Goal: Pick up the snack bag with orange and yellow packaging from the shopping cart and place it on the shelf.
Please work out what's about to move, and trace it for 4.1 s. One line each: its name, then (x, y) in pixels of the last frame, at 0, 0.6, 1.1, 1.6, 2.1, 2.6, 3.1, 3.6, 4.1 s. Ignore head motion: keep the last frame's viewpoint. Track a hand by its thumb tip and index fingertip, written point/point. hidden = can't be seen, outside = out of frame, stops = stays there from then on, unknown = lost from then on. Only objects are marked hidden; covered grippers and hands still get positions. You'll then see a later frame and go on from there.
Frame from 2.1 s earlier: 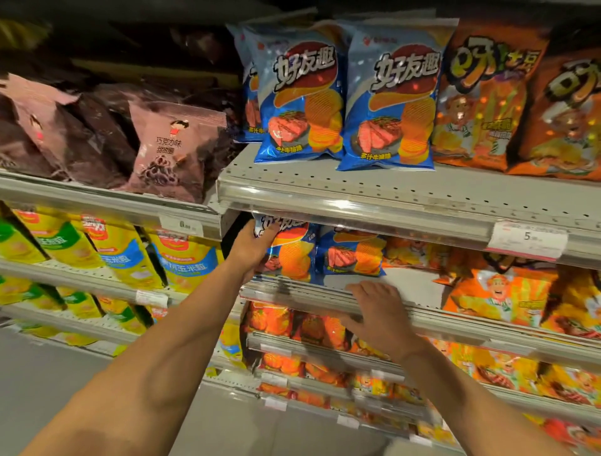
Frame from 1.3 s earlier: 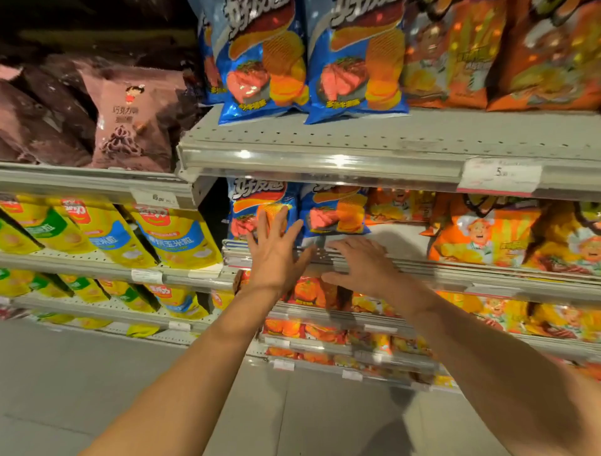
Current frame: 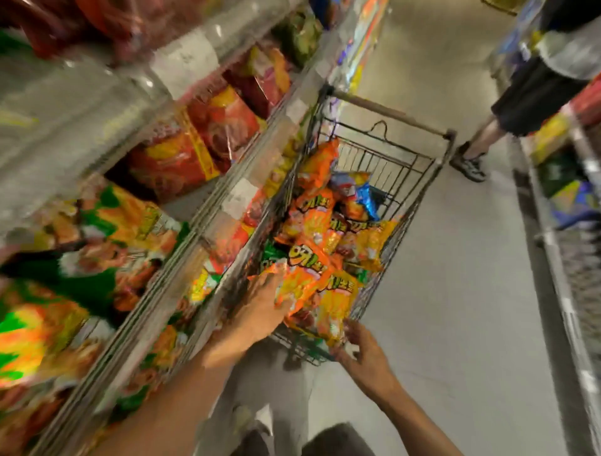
orange potato snack bag: (299, 277) (303, 274) (302, 262) (308, 255) (288, 321) (252, 440) outside hidden hidden
yellow potato snack bag: (331, 303) (335, 291) (332, 292) (348, 275) (374, 326) (349, 378) outside hidden hidden
left hand: (289, 296)/(282, 270) (297, 274)/(277, 259) (302, 268)/(295, 259) (303, 266)/(293, 249) (284, 328)/(273, 313) outside/(222, 451) outside unknown
right hand: (331, 347)/(342, 321) (328, 294)/(335, 300) (316, 296)/(325, 299) (334, 283)/(342, 275) (370, 335)/(375, 302) (348, 395)/(336, 340) outside unknown

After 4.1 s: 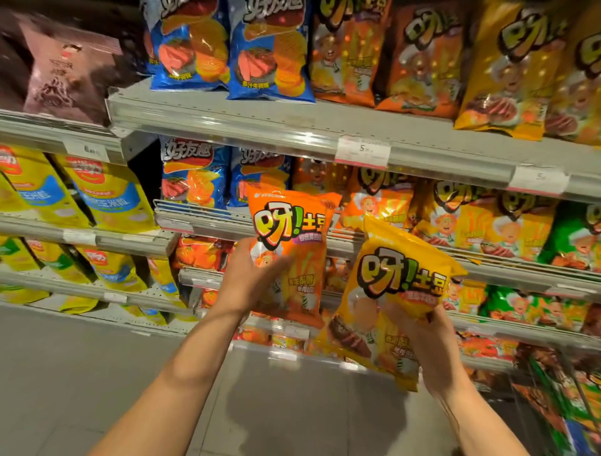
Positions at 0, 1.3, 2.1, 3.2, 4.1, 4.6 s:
orange potato snack bag: (289, 252) (318, 204) (318, 202) (318, 202) (318, 202) hidden
yellow potato snack bag: (390, 301) (382, 229) (462, 233) (567, 91) (553, 90) outside
left hand: (292, 256)/(278, 243) (321, 200)/(301, 184) (404, 228)/(421, 198) (523, 136)/(496, 113) (512, 152)/(492, 114) outside
right hand: (382, 302)/(395, 282) (380, 226)/(391, 213) (466, 248)/(495, 230) (587, 76)/(567, 79) (575, 100)/outside outside

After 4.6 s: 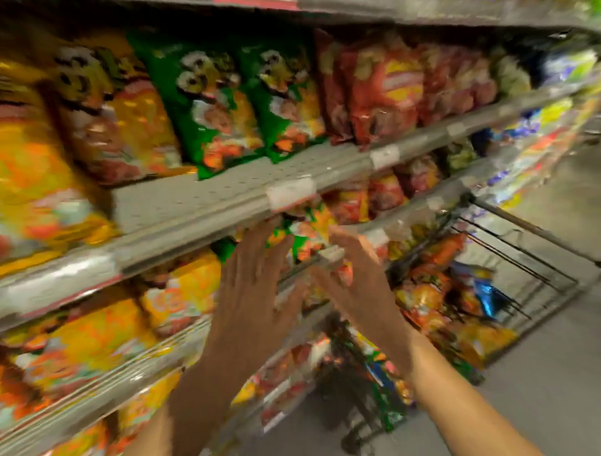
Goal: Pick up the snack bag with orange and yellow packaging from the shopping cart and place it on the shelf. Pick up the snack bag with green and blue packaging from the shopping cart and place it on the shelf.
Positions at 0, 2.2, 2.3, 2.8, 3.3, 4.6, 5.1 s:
green potato snack bag: hidden hidden hidden (394, 329) (388, 316) (307, 116) (294, 103)
blue chip bag: (479, 290) (468, 275) (471, 275) (496, 271) (460, 303) (437, 146) (419, 147)
right hand: (312, 265)/(324, 232) (458, 291)/(487, 290) unknown

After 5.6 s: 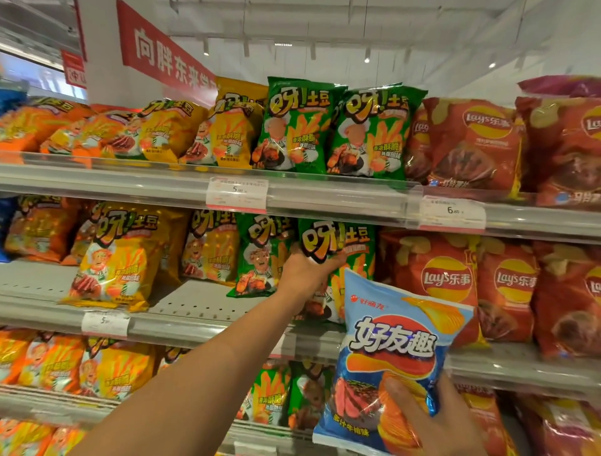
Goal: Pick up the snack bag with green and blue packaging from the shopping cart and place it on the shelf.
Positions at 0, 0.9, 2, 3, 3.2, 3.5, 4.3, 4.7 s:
blue chip bag: (390, 367) (384, 368) (98, 355) outside outside outside outside outside
left hand: (341, 253)/(318, 258) (327, 277)/(312, 247) (65, 364)/(73, 325) outside outside outside outside outside
right hand: (384, 375)/(400, 351) (381, 387)/(393, 351) (62, 378)/(100, 341) outside outside outside outside outside

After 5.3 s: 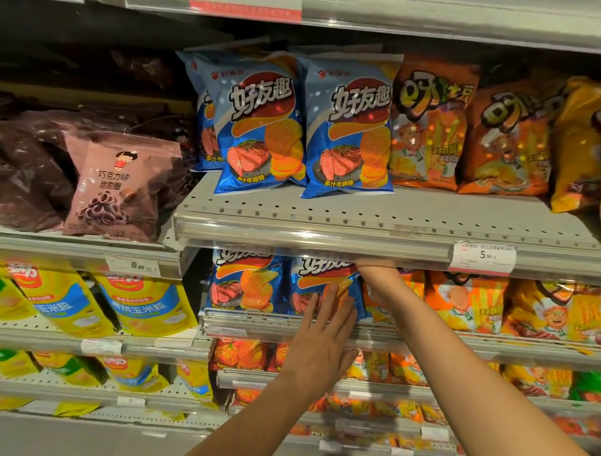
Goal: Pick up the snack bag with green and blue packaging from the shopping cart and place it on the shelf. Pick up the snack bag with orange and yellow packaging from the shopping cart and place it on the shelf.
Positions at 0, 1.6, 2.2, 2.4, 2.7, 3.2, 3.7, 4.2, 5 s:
left hand: (355, 348)/(348, 307) (330, 345)/(328, 315) (340, 365)/(341, 335) (380, 375)/(380, 343) (547, 421)/(537, 385) outside outside outside outside
right hand: (339, 248)/(340, 254) (362, 264)/(370, 282) (352, 296)/(362, 266) (410, 317)/(422, 281) outside outside outside outside outside

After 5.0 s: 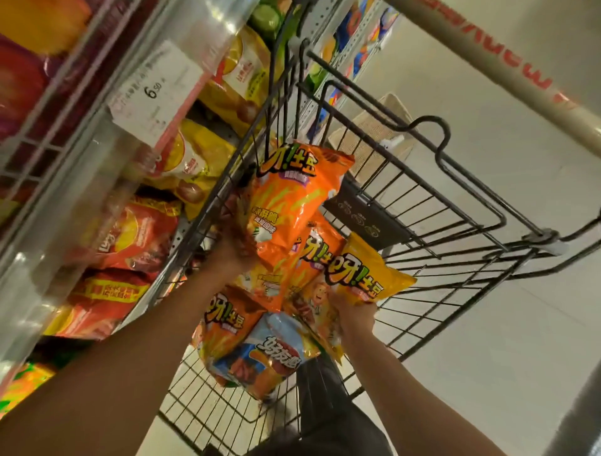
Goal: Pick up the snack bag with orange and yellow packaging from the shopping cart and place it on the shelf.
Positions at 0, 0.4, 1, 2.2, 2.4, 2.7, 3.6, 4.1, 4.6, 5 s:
orange potato snack bag: (263, 273) (256, 298) (142, 453) outside hidden hidden hidden hidden hidden hidden
yellow potato snack bag: (347, 291) (342, 295) (280, 375) outside outside hidden hidden hidden hidden hidden
left hand: (260, 263)/(245, 231) (255, 291)/(247, 272) outside/(106, 420) outside unknown
right hand: (330, 287)/(362, 300) (311, 304)/(341, 306) outside/(274, 418) outside unknown

